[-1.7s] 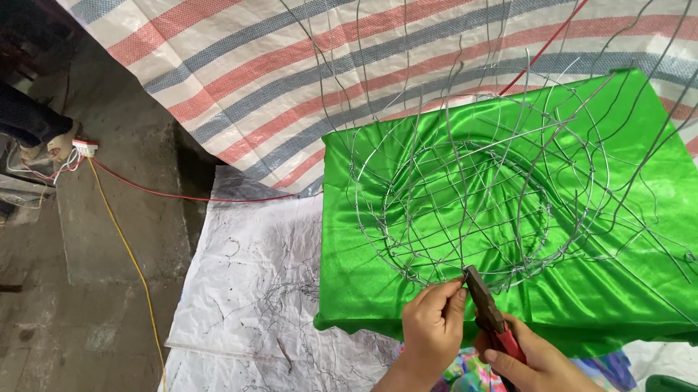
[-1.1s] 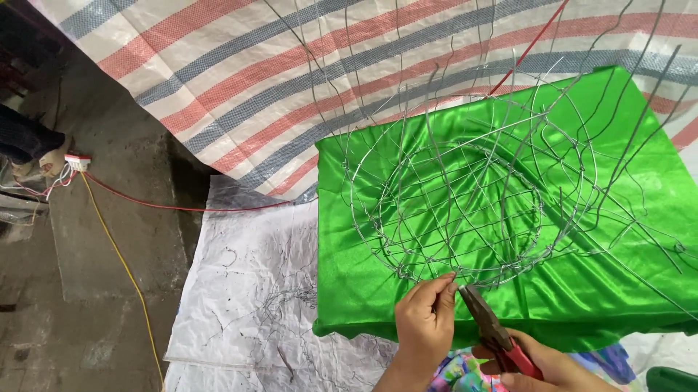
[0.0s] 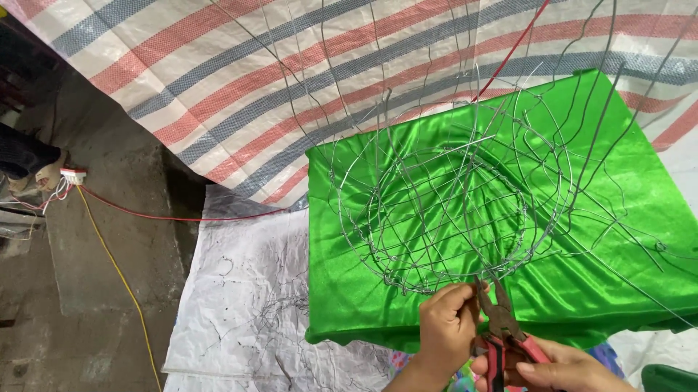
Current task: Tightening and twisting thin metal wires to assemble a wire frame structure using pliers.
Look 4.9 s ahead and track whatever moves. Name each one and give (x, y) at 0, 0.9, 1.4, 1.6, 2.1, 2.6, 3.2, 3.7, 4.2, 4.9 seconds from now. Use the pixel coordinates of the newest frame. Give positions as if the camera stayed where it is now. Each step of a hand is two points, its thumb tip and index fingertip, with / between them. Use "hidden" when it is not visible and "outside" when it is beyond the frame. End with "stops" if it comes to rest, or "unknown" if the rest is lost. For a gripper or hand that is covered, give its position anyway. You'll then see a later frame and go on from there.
red-handled pliers: (505, 332) (505, 332) (502, 332) (501, 331) (501, 337) (501, 334) (500, 336) (499, 333) (523, 341) (522, 328)
left hand: (476, 294)/(488, 294) (486, 297)/(490, 289) (486, 293)/(490, 284) (481, 295)/(487, 288) (489, 296)/(489, 294) (488, 297)/(492, 298) (489, 293)/(492, 304) (491, 297)/(496, 303) (487, 286)/(488, 277) (473, 294)/(480, 278)
right hand: (520, 370)/(483, 347) (522, 371)/(482, 347) (518, 370)/(481, 351) (517, 370)/(480, 350) (514, 371)/(479, 352) (518, 370)/(476, 351) (508, 370)/(477, 357) (506, 368)/(472, 351) (535, 382)/(497, 350) (525, 360)/(513, 318)

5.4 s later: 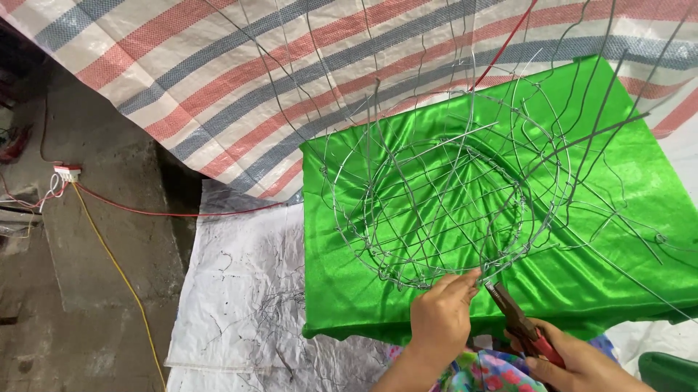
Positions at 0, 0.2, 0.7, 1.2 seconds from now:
red-handled pliers: (523, 330) (518, 331) (495, 335) (505, 333)
left hand: (467, 291)/(476, 270) (461, 288)/(476, 266) (462, 285)/(466, 254) (463, 286)/(467, 256)
right hand: (524, 361)/(513, 324) (520, 367)/(500, 331) (507, 368)/(474, 348) (519, 364)/(481, 352)

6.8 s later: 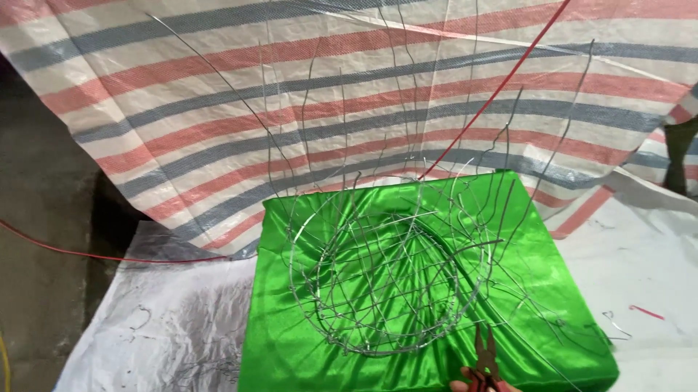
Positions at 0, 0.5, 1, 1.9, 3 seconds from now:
red-handled pliers: hidden (490, 376) (489, 373) outside outside
left hand: (308, 364)/(320, 357) (356, 340)/(367, 333) outside (419, 363)/(426, 343) (417, 365)/(428, 367)

